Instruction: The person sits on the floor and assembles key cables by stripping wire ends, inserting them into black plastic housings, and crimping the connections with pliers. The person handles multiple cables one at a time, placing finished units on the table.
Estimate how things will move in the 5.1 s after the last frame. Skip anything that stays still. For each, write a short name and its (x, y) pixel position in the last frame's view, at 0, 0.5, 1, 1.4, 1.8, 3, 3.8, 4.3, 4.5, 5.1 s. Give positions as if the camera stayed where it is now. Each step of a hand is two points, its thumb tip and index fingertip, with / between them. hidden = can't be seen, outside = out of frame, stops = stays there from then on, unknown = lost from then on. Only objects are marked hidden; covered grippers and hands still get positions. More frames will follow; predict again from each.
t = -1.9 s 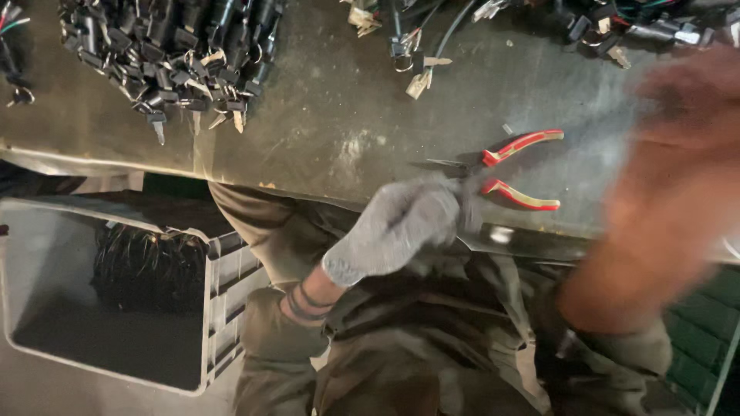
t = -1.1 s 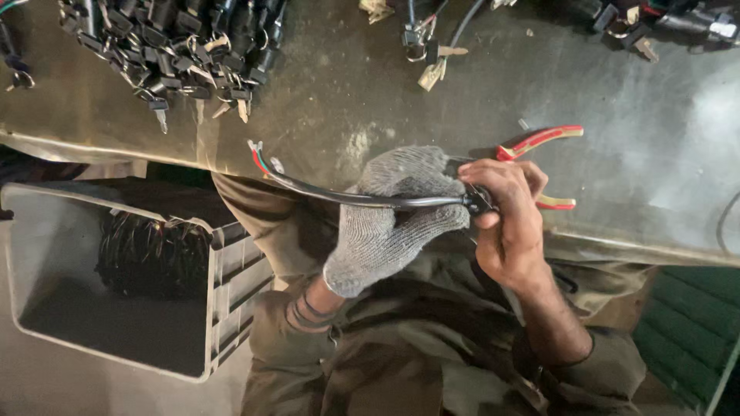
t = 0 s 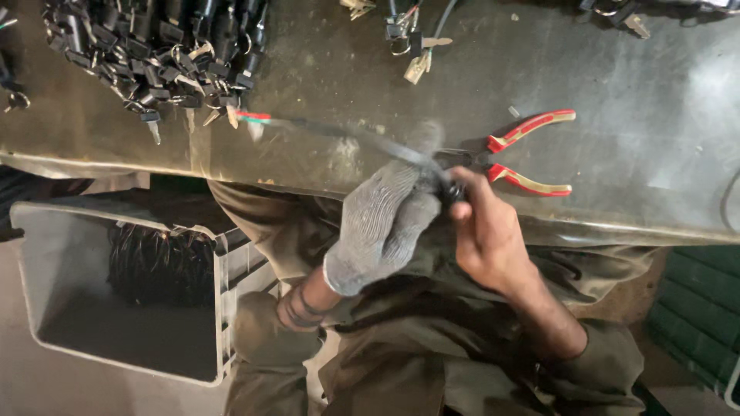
red and yellow pliers: (499, 158) (499, 158) (499, 158) (499, 158) (550, 147) (485, 209) (490, 213) (501, 218) (505, 220) (547, 143)
black key switch cable: (410, 157) (399, 218) (385, 198) (421, 129) (478, 141) (517, 165) (525, 174) (539, 203) (541, 192) hidden
left hand: (440, 204)/(436, 173) (457, 246)/(464, 203) (445, 232)/(453, 221) (423, 189)/(439, 145) (439, 203)/(457, 187) (464, 226)/(431, 164) (447, 218)/(441, 164) (476, 266)/(478, 186) (467, 256)/(469, 183) (390, 12)/outside
right hand: (460, 204)/(454, 177) (459, 233)/(443, 226) (448, 242)/(432, 210) (454, 236)/(471, 172) (534, 174)/(550, 142) (469, 207)/(480, 188) (480, 216)/(498, 200) (462, 201)/(485, 192) (457, 192)/(485, 181) (497, 159)/(569, 112)

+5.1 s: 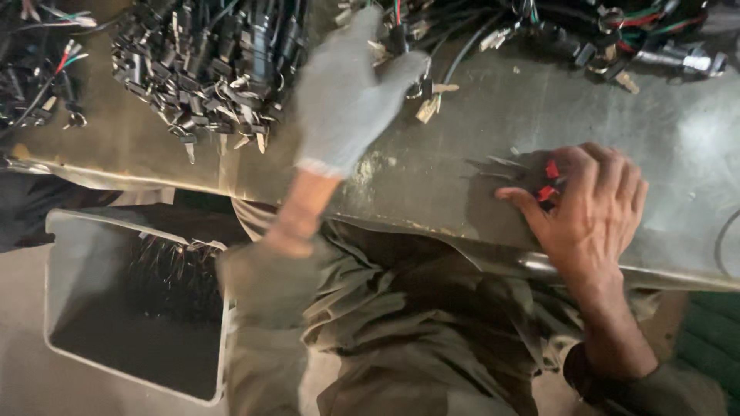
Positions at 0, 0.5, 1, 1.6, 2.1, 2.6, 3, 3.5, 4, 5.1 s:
black key switch cable: (400, 37) (373, 39) (538, 174) (436, 228) (491, 225) (533, 249) (434, 153) (399, 217) (413, 198) (568, 193)
left hand: (407, 61)/(362, 16) (398, 79)/(389, 58) (444, 215)/(449, 188) (385, 165)/(420, 160) (462, 242)/(478, 223) (487, 279)/(485, 264) (417, 200)/(442, 173) (438, 236)/(435, 212) (382, 194)/(391, 172) (512, 239)/(524, 221)
right hand: (502, 195)/(571, 155) (528, 224)/(528, 213) (541, 199)/(504, 195) (446, 238)/(448, 231) (546, 218)/(514, 220) (737, 200)/(660, 220) (456, 201)/(436, 174) (483, 215)/(481, 183) (473, 218)/(468, 183) (720, 47)/(685, 39)

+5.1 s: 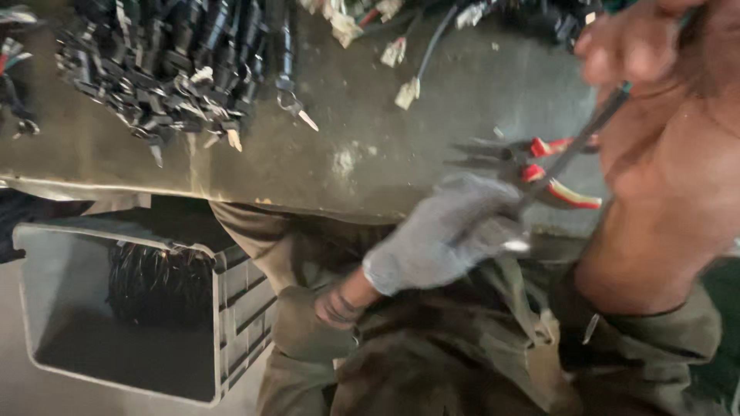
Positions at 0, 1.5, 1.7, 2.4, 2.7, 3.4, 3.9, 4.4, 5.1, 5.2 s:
red and yellow pliers: (536, 161) (536, 161) (536, 161) (536, 161) (536, 161) (536, 161) (536, 161) (536, 161) (497, 208) (495, 222)
black key switch cable: (553, 171) (417, 191) (415, 192) (400, 195) (416, 182) (427, 173) (416, 191) (439, 147) (519, 197) (526, 200)
left hand: (500, 222)/(510, 202) (466, 218)/(450, 184) (466, 223)/(452, 195) (454, 220)/(444, 196) (455, 213)/(434, 171) (452, 237)/(460, 201) (449, 237)/(452, 221) (426, 204)/(440, 175) (483, 273)/(466, 190) (484, 275)/(469, 189)
right hand: (703, 10)/(667, 4) (476, 214)/(472, 185) (478, 214)/(469, 188) (454, 216)/(456, 188) (459, 210)/(461, 182) (457, 219)/(441, 212) (454, 232)/(435, 225) (483, 214)/(522, 146) (491, 210)/(491, 187) (477, 214)/(490, 197)

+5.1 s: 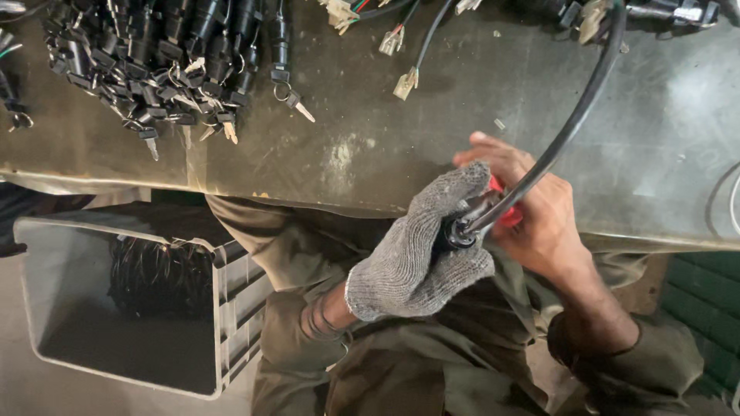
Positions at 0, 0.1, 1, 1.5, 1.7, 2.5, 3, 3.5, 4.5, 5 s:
red and yellow pliers: (497, 202) (495, 217) (493, 225) (494, 222) (495, 220) (500, 233) (483, 169) (515, 118) stops
black key switch cable: (520, 191) (527, 194) (511, 172) (503, 167) (505, 162) (533, 232) hidden hidden (254, 73) (254, 73)
black key switch cable: hidden hidden hidden hidden hidden hidden hidden hidden (463, 204) (505, 203)
left hand: (483, 268)/(466, 184) (484, 270)/(468, 183) (469, 247)/(456, 177) (466, 239)/(465, 184) (456, 229)/(460, 179) (475, 288)/(491, 219) (413, 193)/(384, 144) (408, 146)/(377, 78) (448, 265)/(454, 221) (446, 215)/(437, 152)
right hand: (492, 204)/(492, 181) (477, 208)/(491, 191) (487, 229)/(489, 205) (482, 217)/(503, 209) (483, 224)/(501, 212) (444, 215)/(483, 210) (469, 184)/(508, 148) (543, 13)/outside (448, 213)/(438, 163) (507, 199)/(523, 178)

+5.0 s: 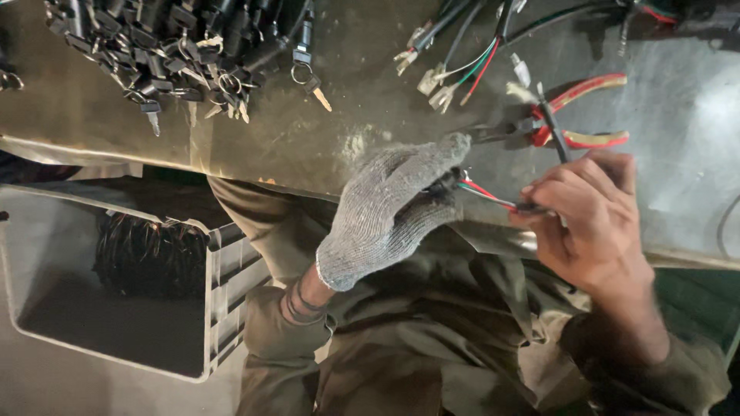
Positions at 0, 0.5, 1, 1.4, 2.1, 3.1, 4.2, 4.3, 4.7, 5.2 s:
red and yellow pliers: (541, 125) (541, 125) (541, 125) (541, 125) (541, 125) (541, 125) (541, 125) (541, 125) (541, 125) (571, 148)
black key switch cable: (520, 208) (473, 206) (464, 207) (463, 211) (430, 190) (489, 198) (411, 192) (410, 194) (405, 172) (410, 145)
left hand: (459, 216)/(459, 151) (451, 234)/(451, 184) (451, 244)/(437, 185) (443, 256)/(432, 196) (419, 224)/(407, 177) (462, 218)/(471, 206) (455, 211)/(434, 183) (456, 215)/(436, 182) (458, 194)/(460, 148) (451, 205)/(464, 165)
right hand: (519, 203)/(541, 184) (469, 212)/(486, 195) (482, 206)/(478, 199) (477, 212)/(478, 192) (477, 193)/(454, 168) (602, 132)/(551, 149) (478, 198)/(485, 167) (482, 201)/(486, 171) (456, 218)/(473, 174) (576, 150)/(561, 137)

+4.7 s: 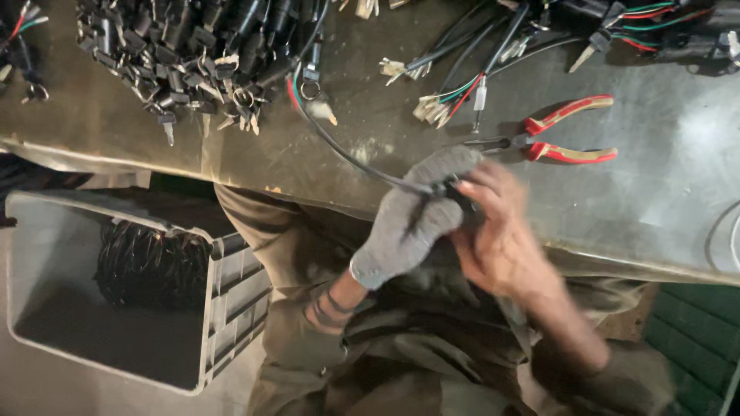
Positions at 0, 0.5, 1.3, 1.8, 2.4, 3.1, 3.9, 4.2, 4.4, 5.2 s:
red and yellow pliers: (536, 139) (563, 163) (526, 211) (547, 146) (547, 146) (547, 146) (547, 146) (547, 146) (547, 146) (527, 225)
black key switch cable: (405, 185) (410, 158) (422, 162) (402, 148) (402, 182) (419, 183) (427, 195) (439, 189) (459, 175) (493, 197)
left hand: (456, 206)/(458, 162) (449, 216)/(461, 178) (443, 220)/(464, 178) (405, 178)/(429, 151) (438, 207)/(416, 184) (447, 226)/(418, 182) (463, 267)/(473, 242) (461, 251)/(466, 242) (464, 227)/(474, 181) (473, 271)/(487, 204)
right hand: (454, 230)/(470, 187) (568, 166)/(555, 154) (498, 186)/(554, 208) (451, 238)/(494, 158) (484, 209)/(477, 172) (470, 224)/(461, 195) (471, 251)/(453, 241) (459, 253)/(428, 228) (485, 208)/(484, 195) (487, 231)/(488, 222)

